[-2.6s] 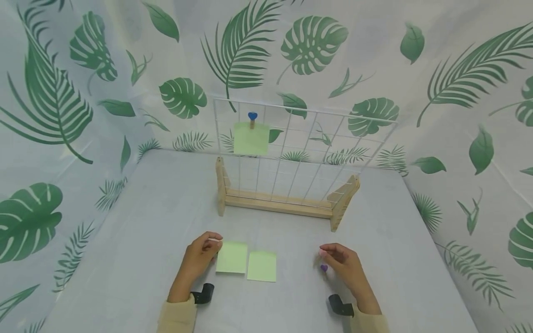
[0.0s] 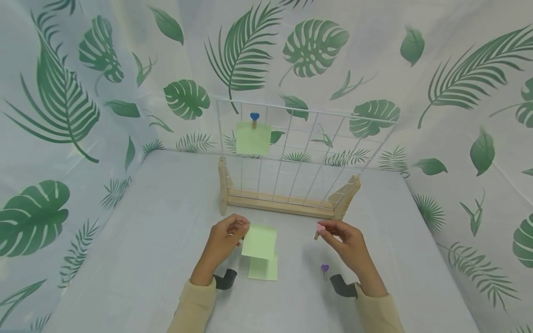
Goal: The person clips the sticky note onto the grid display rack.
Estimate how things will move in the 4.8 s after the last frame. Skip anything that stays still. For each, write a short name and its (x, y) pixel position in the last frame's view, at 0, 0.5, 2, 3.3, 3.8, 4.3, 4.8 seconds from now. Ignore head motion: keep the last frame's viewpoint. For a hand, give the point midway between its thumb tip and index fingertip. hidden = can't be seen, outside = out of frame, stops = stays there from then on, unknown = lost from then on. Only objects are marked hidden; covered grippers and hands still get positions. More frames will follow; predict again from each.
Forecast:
light green sticky note: (259, 242) (261, 238) (269, 222) (274, 215) (277, 211) (279, 203) (282, 198)
pink heart clothespin: (319, 231) (315, 227) (315, 212) (317, 198) (318, 195) (318, 188) (317, 183)
left hand: (258, 225) (260, 221) (268, 204) (273, 196) (276, 192) (278, 185) (280, 180)
right hand: (328, 229) (323, 224) (322, 209) (326, 197) (326, 193) (326, 186) (325, 180)

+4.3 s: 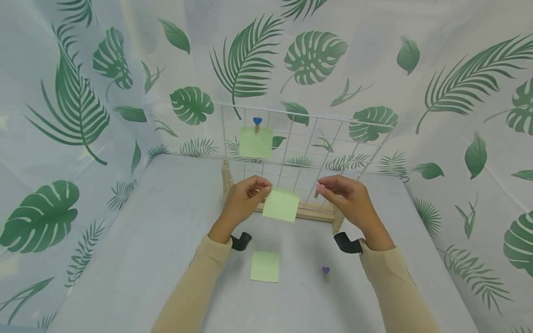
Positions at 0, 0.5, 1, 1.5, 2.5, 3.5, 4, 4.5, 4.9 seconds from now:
light green sticky note: (281, 204) (283, 199) (285, 194) (289, 188) (292, 179) (294, 170) (295, 165) (295, 160) (296, 155)
pink heart clothespin: (318, 190) (317, 185) (319, 180) (321, 176) (322, 166) (323, 158) (321, 152) (319, 147) (317, 144)
left hand: (280, 187) (281, 182) (283, 177) (286, 172) (289, 162) (291, 153) (293, 148) (293, 144) (294, 140)
right hand: (326, 188) (325, 182) (326, 176) (328, 172) (332, 163) (334, 155) (331, 148) (329, 143) (329, 140)

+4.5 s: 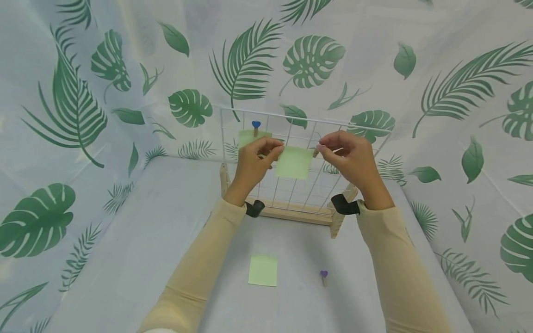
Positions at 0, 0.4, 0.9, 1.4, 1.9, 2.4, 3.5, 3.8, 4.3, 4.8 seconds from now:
light green sticky note: (294, 163) (294, 158) (294, 156) (295, 153) stops
pink heart clothespin: (317, 151) (316, 147) (314, 145) (311, 140) (304, 135) stops
left hand: (292, 147) (292, 143) (292, 141) (293, 138) (293, 136) (294, 137) (290, 142) (289, 145) (285, 155) (282, 168)
right hand: (328, 147) (327, 143) (324, 141) (322, 137) (316, 131) (310, 131) (319, 136) (319, 143) (321, 154) (324, 166)

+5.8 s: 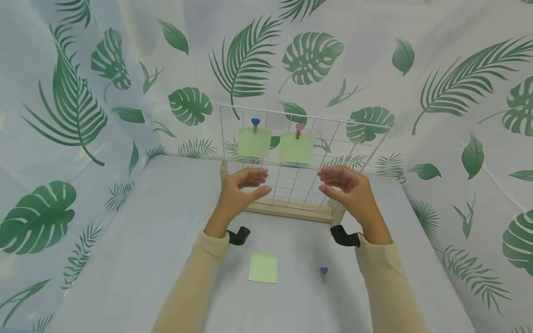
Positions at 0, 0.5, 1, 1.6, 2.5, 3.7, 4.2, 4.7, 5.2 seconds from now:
left hand: (277, 181) (279, 188) (278, 192) (276, 199) (275, 210) (269, 226) (268, 231) (268, 236) (266, 239)
right hand: (330, 181) (333, 187) (336, 190) (334, 199) (334, 208) (335, 224) (333, 231) (332, 237) (331, 244)

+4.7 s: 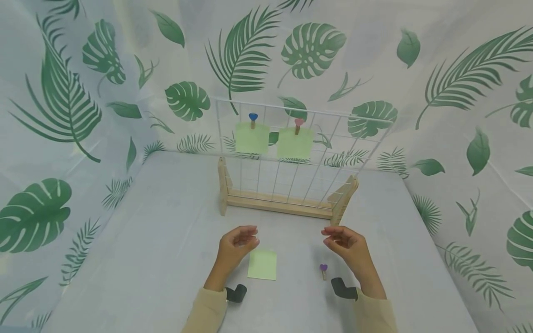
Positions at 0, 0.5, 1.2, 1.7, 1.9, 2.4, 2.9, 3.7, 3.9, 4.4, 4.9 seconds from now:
light green sticky note: (262, 265) (262, 265) (262, 265) (262, 265) (262, 265) (262, 264) (263, 266) (263, 262) (266, 260) (268, 257) (273, 253)
purple heart clothespin: (324, 270) (324, 270) (324, 270) (324, 270) (324, 270) (323, 271) (323, 269) (329, 256) (330, 253) (331, 247) (333, 240)
left hand: (267, 234) (265, 237) (263, 244) (261, 249) (261, 250) (261, 251) (262, 251) (262, 249) (263, 247) (266, 244) (270, 239)
right hand: (332, 235) (331, 242) (334, 254) (331, 261) (331, 261) (332, 267) (333, 266) (338, 253) (339, 251) (339, 246) (341, 239)

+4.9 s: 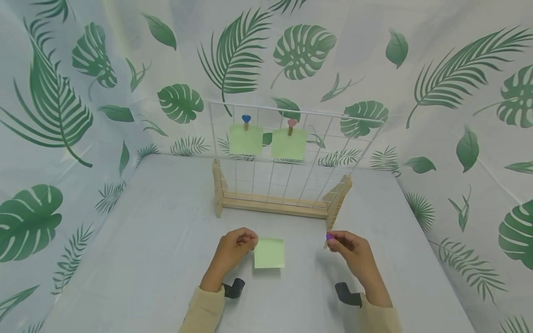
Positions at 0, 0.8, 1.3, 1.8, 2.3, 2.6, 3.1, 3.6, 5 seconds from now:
light green sticky note: (269, 253) (276, 247) (280, 243) (285, 236) (292, 227) (294, 225) (299, 220) (304, 216) (312, 196)
purple heart clothespin: (328, 240) (330, 230) (333, 227) (337, 223) (341, 218) (343, 214) (347, 209) (347, 204) (353, 190)
left hand: (266, 240) (273, 232) (278, 228) (283, 220) (289, 211) (292, 209) (297, 204) (302, 198) (310, 181)
right hand: (336, 238) (339, 228) (341, 223) (345, 218) (349, 216) (352, 212) (356, 206) (355, 202) (362, 188)

